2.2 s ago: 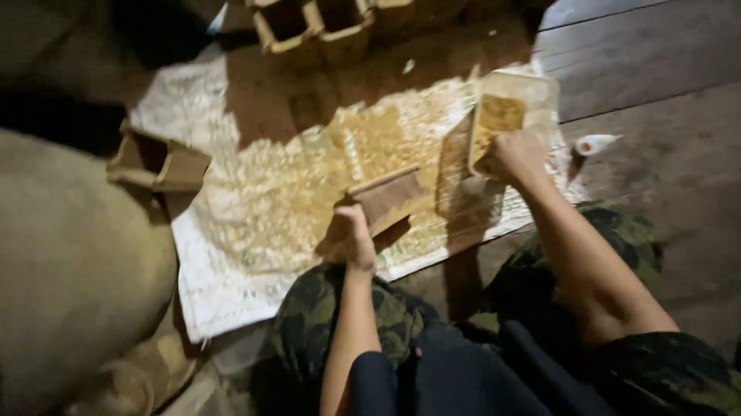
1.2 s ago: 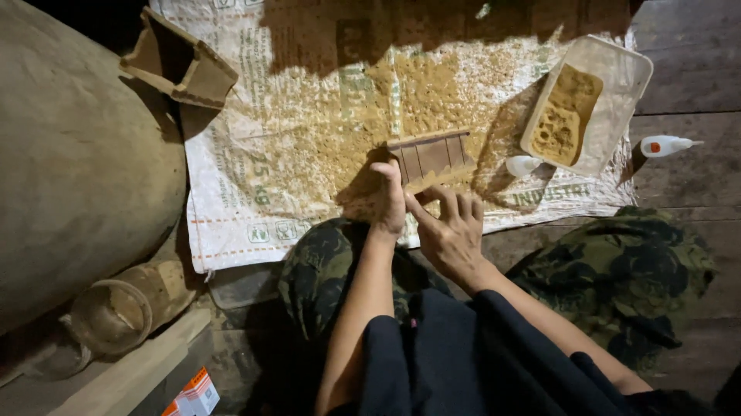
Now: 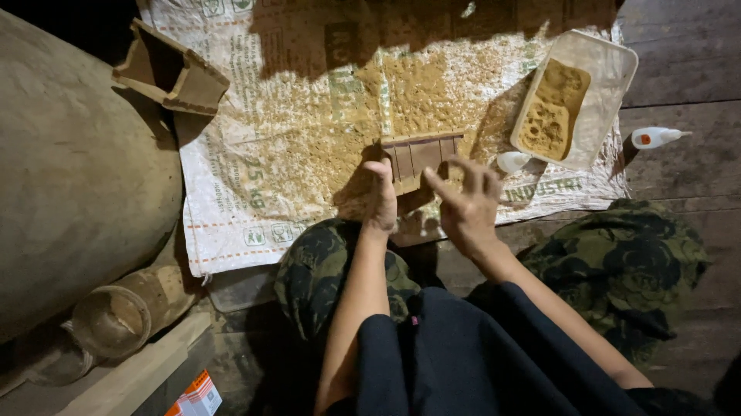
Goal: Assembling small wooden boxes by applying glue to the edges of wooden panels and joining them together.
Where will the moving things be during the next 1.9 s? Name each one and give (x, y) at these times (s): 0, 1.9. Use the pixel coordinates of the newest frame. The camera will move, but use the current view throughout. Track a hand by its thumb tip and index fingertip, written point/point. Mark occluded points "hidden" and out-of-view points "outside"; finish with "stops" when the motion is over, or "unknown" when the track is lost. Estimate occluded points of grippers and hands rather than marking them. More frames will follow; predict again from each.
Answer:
left hand: (380, 149)/(387, 140) (396, 140)/(395, 139)
right hand: (451, 188)/(423, 173) (409, 166)/(407, 153)

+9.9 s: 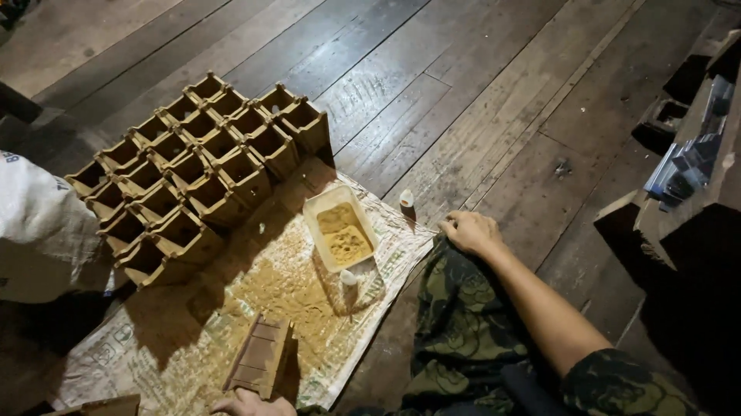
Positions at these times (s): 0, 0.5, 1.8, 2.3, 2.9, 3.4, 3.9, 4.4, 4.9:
grooved small wooden box: (259, 356) (264, 356) hidden hidden (270, 356) (272, 355) (272, 367) (295, 345) (294, 337)
white glue bottle: (347, 282) (347, 282) (347, 282) (347, 282) (347, 282) (347, 282) (347, 282) (346, 319) (315, 369)
left hand: (265, 405)/(242, 401) (219, 407)/(233, 383) unknown
right hand: (442, 223)/(449, 223) (444, 225)/(450, 215) (462, 86)/(470, 39) (448, 223)/(449, 207) (436, 233)/(435, 219) (367, 250)/(367, 252) (358, 304)/(366, 281) (337, 327)/(336, 316) (319, 373)/(310, 364)

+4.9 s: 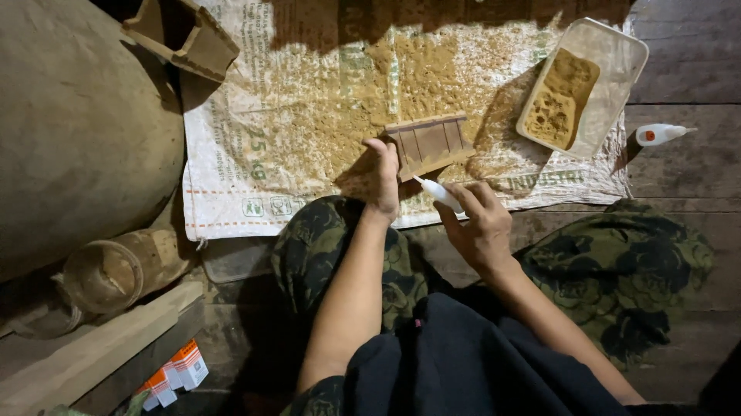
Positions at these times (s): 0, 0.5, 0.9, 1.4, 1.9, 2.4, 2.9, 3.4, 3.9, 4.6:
white glue bottle: (441, 194) (435, 192) (431, 196) (427, 195) (425, 195) (426, 194) (432, 193) (438, 191) (438, 191) (446, 189)
right hand: (438, 199)/(444, 186) (439, 196)/(438, 184) (436, 197)/(434, 187) (435, 199)/(431, 188) (436, 200)/(429, 191) (437, 202)/(430, 190) (443, 200)/(436, 189) (447, 196)/(442, 187) (447, 196)/(443, 188) (454, 193)/(451, 186)

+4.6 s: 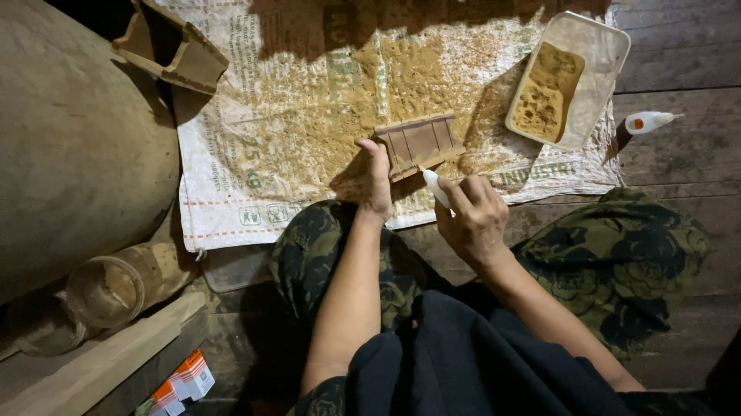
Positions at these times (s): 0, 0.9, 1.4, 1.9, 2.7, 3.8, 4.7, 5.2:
grooved small wooden box: (419, 144) (418, 147) (419, 148) (417, 149) (411, 151) (416, 154) (416, 152) (390, 142)
white glue bottle: (437, 187) (450, 184) (456, 182) (461, 181) (467, 179) (462, 189) (421, 201) (531, 167)
left hand: (358, 133)/(375, 131) (359, 142)/(377, 163) (363, 143)/(381, 160) (356, 141)/(380, 169) (360, 140)/(375, 141) (377, 137)/(389, 140) (367, 145)/(395, 148) (354, 142)/(362, 158)
right hand: (445, 191)/(441, 184) (457, 185)/(453, 178) (464, 185)/(460, 177) (469, 182)/(464, 174) (474, 181)/(471, 173) (464, 189)/(466, 183) (431, 203)/(430, 196) (518, 175)/(537, 162)

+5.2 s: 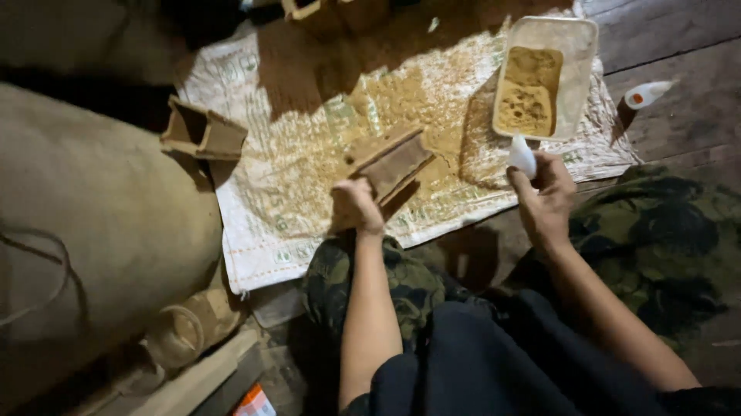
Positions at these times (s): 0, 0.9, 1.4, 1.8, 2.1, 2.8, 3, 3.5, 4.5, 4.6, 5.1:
grooved small wooden box: (393, 165) (404, 154) (415, 189) (401, 190) (412, 189) (405, 191) (406, 190) (407, 192) stops
left hand: (360, 173)/(372, 185) (402, 200)/(388, 187) (389, 211)/(386, 193) (394, 208)/(385, 201) (405, 208)/(395, 204) (399, 210)/(389, 205) (398, 210)/(387, 204) (399, 210)/(389, 201) (408, 201)/(400, 197) (409, 199)/(398, 201) (403, 200)/(394, 198)
right hand: (510, 170)/(525, 153) (527, 168)/(532, 155) (459, 186)/(449, 170) (521, 108)/(522, 108) (522, 101)/(530, 101) (445, 170)/(449, 154) (449, 169)/(448, 154) (450, 173)/(446, 154) (520, 115)/(527, 119) (519, 127)/(530, 116) (447, 168)/(451, 164)

